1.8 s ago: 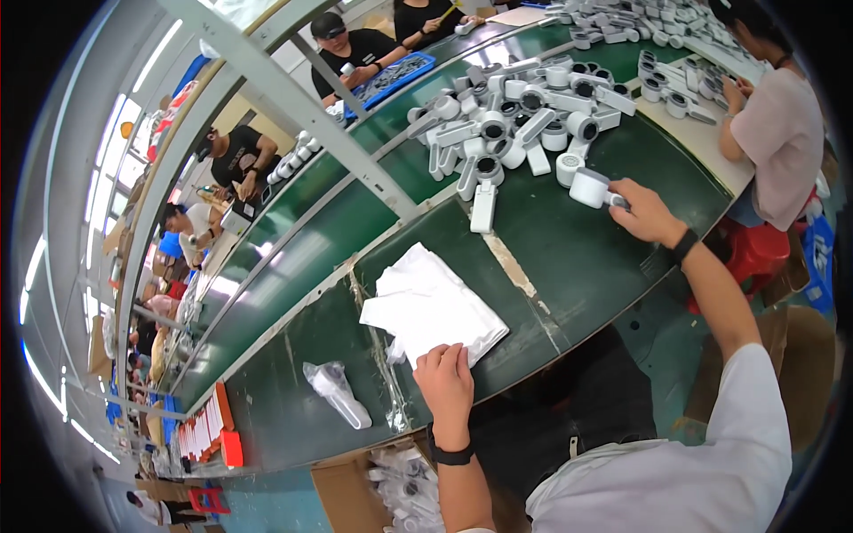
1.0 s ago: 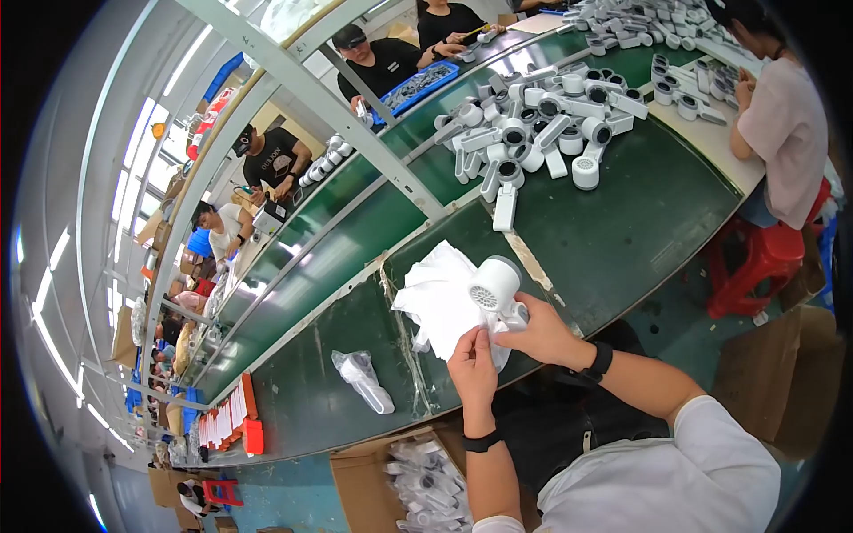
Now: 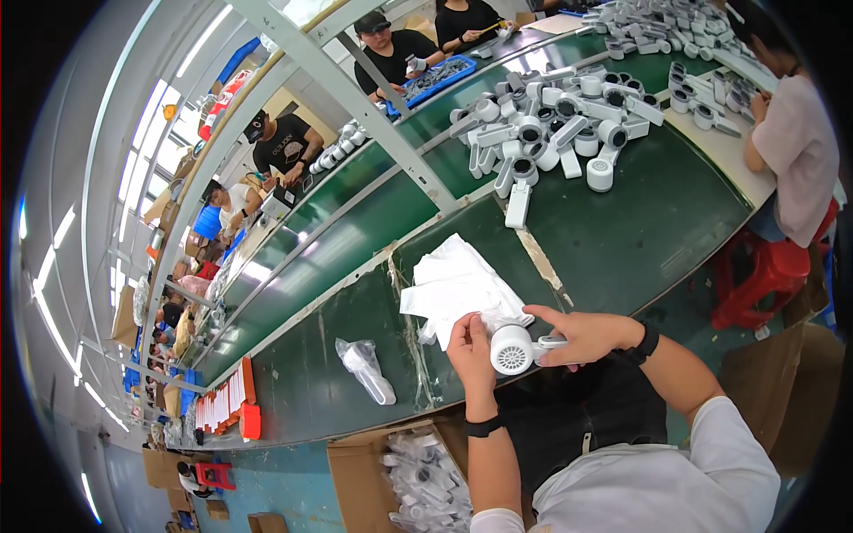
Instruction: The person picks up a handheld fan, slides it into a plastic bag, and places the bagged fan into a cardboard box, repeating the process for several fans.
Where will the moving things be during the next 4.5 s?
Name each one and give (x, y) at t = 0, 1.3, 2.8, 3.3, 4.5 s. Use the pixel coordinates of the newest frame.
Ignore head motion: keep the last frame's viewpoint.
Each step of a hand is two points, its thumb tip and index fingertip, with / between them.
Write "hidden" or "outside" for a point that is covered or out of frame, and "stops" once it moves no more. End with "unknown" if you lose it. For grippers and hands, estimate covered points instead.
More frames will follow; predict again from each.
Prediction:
white handheld fan: (528, 350) (524, 296) (348, 382) stops
clear plastic bag: (496, 326) (514, 285) (343, 377) stops
left hand: (475, 317)/(478, 315) (516, 346)/(512, 341) (348, 400)/(348, 401) (354, 396)/(355, 401) (386, 460)/(391, 455)
right hand: (545, 363)/(529, 310) (521, 302)/(513, 286) (452, 419)/(436, 408) (462, 410)/(452, 398) (458, 413)/(448, 402)

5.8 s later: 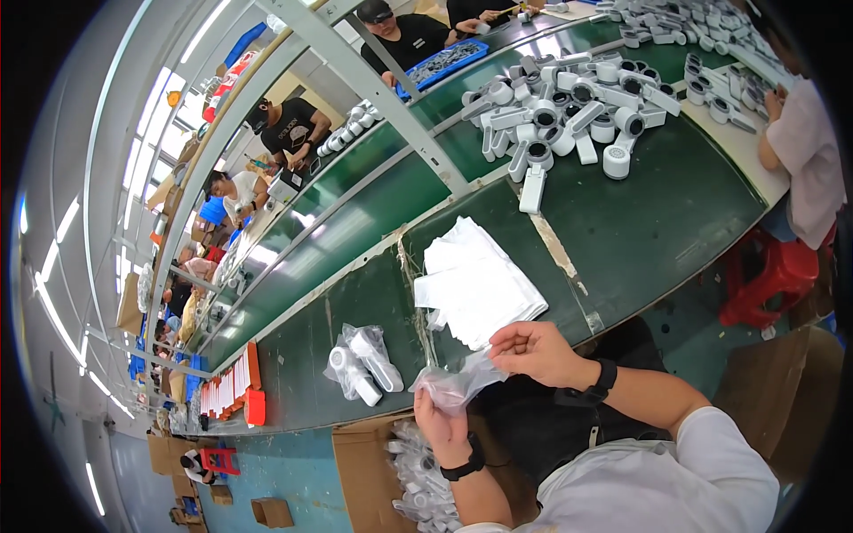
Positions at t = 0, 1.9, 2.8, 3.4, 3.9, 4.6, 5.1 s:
clear plastic bag: (460, 381) (460, 390) (487, 368) (477, 382) (480, 382) (475, 399) (482, 379)
white handheld fan: (534, 181) (534, 181) (534, 181) (534, 181) (534, 181) (534, 181) (541, 165)
left hand: (427, 385)/(429, 373) (412, 397)/(420, 375) (493, 381)/(484, 373) (472, 384)/(468, 378) (454, 391)/(447, 379) (441, 385)/(442, 374) (458, 382)/(453, 371)
right hand: (497, 362)/(489, 344) (487, 388)/(489, 385) (498, 375)/(497, 369) (491, 384)/(488, 379) (496, 370)/(497, 370) (511, 236)/(521, 219) (531, 190)/(557, 169)

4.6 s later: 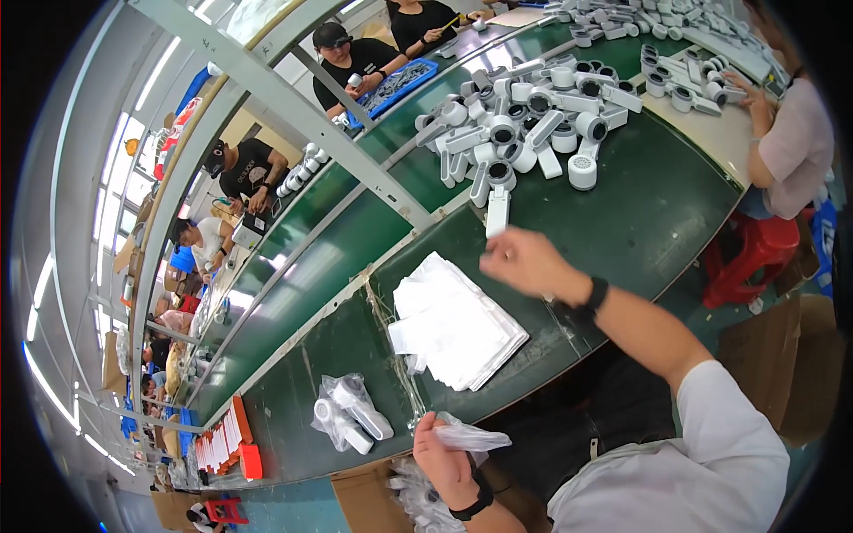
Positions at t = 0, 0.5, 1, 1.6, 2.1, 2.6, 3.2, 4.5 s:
clear plastic bag: (469, 436) (473, 416) (470, 400) (462, 392) (474, 383) (476, 378) (480, 383) (488, 376)
white handheld fan: (498, 204) (507, 183) (545, 411) (514, 421) (512, 413) (511, 397) (512, 406) (520, 397)
left hand: (432, 427)/(431, 416) (449, 422)/(442, 412) (459, 408)/(442, 397) (474, 422)/(462, 398) (463, 403)/(452, 386) (466, 399)/(458, 390) (456, 408)/(450, 399) (486, 411)/(465, 398)
right hand: (484, 267)/(492, 246) (500, 211)/(525, 185) (576, 423)/(527, 381) (544, 420)/(507, 404) (538, 415)/(507, 390) (534, 406)/(507, 379) (540, 413)/(511, 379) (526, 397)/(507, 383)

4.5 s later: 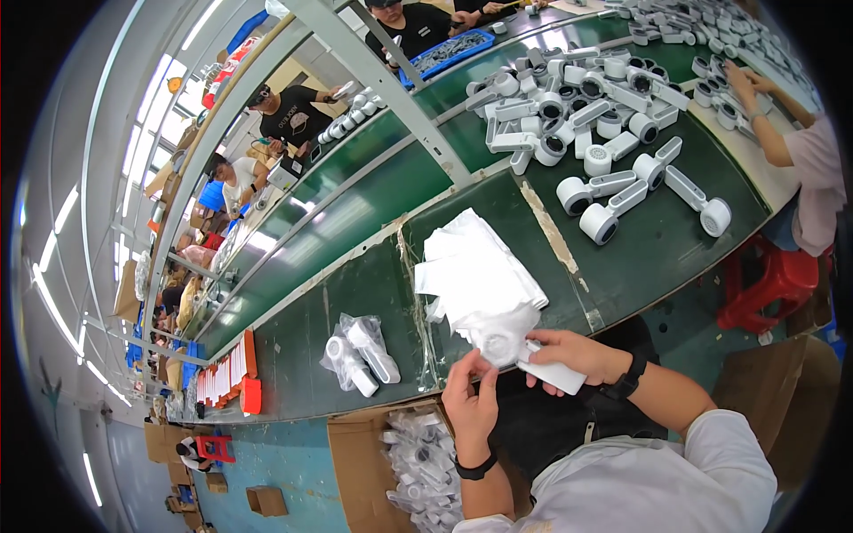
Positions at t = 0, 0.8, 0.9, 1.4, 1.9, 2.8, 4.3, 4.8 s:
clear plastic bag: (501, 334) (505, 330) (513, 325) (471, 339) (382, 336) stops
white handheld fan: (528, 360) (514, 339) (516, 334) (475, 345) (383, 339) stops
left hand: (493, 369)/(476, 352) (525, 373)/(510, 345) (518, 371)/(507, 346) (486, 371)/(484, 354) (401, 360)/(384, 364) (381, 371)/(353, 365) (362, 385)/(334, 378) (364, 373)/(362, 374)
right hand: (533, 361)/(518, 346) (518, 347)/(518, 333) (521, 340)/(521, 332) (524, 362)/(528, 361) (531, 345)/(532, 342) (540, 335)/(540, 334) (534, 335)/(536, 336) (548, 325)/(550, 327)

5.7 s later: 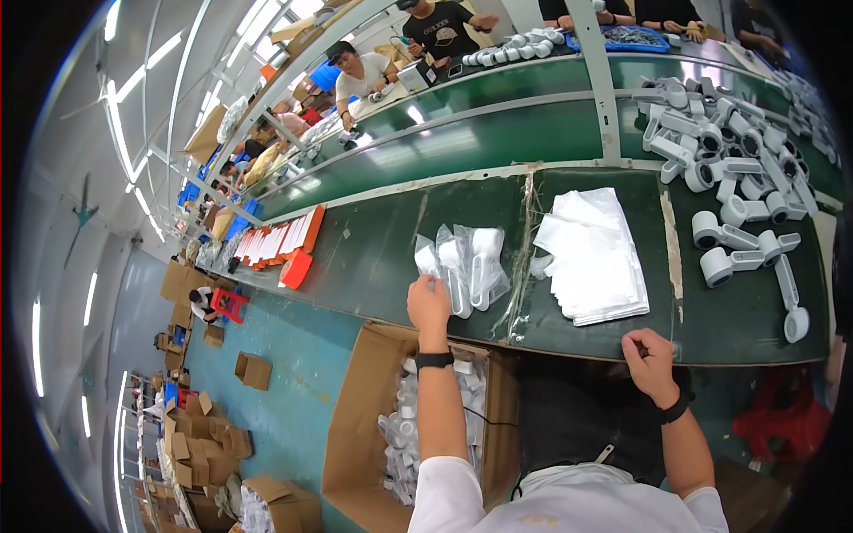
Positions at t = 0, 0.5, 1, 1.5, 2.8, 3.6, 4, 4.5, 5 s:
white handheld fan: (428, 266) (434, 269) (437, 269) (437, 269) (413, 280) (442, 410) hidden hidden hidden
clear plastic bag: (426, 261) (432, 263) (434, 263) (434, 264) (412, 274) (440, 407) hidden hidden hidden
white handheld fan in a plastic bag: (453, 270) (453, 270) (452, 254) (452, 256) (431, 270) (451, 397) hidden hidden hidden
clear plastic bag: (486, 264) (486, 264) (482, 256) (480, 255) (459, 266) (470, 389) hidden hidden hidden
white handheld fan: (484, 265) (484, 265) (483, 259) (480, 257) (456, 269) (468, 391) hidden hidden hidden
left hand: (444, 281)/(431, 276) (449, 297)/(434, 280) (503, 274)/(460, 259) (485, 276)/(454, 275) (455, 294)/(433, 297) (473, 410)/(451, 417) (492, 396)/(483, 397) (450, 346)/(446, 341) (534, 286)/(528, 282)
right hand: (627, 339)/(628, 342) (637, 325)/(635, 324) (639, 323)/(638, 323) (637, 329)/(637, 330) (629, 337)/(630, 340) (628, 340)/(628, 341) (629, 337)/(630, 339) (620, 336)/(622, 337) (621, 334)/(623, 334)

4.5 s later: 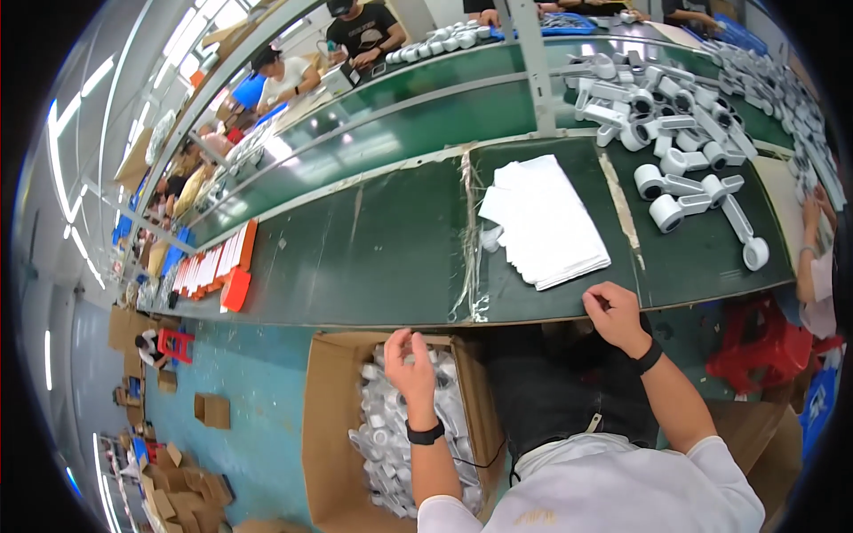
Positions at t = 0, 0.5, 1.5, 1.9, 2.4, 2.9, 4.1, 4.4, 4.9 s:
white handheld fan: (678, 209) (678, 209) (678, 209) (678, 209) (678, 209) (678, 209) (641, 235) stops
left hand: (414, 336)/(408, 331) (491, 258)/(484, 256) (494, 254)/(491, 257) (508, 252)/(504, 255) (501, 262)/(498, 265) (496, 267)/(494, 268) (498, 226)/(497, 219) (503, 178)/(504, 157) (545, 244)/(539, 238)
right hand: (590, 294)/(591, 295) (590, 291)/(592, 291) (602, 274)/(601, 266) (615, 277)/(613, 271) (601, 295)/(602, 296) (609, 299)/(610, 299) (649, 250)/(645, 245) stops

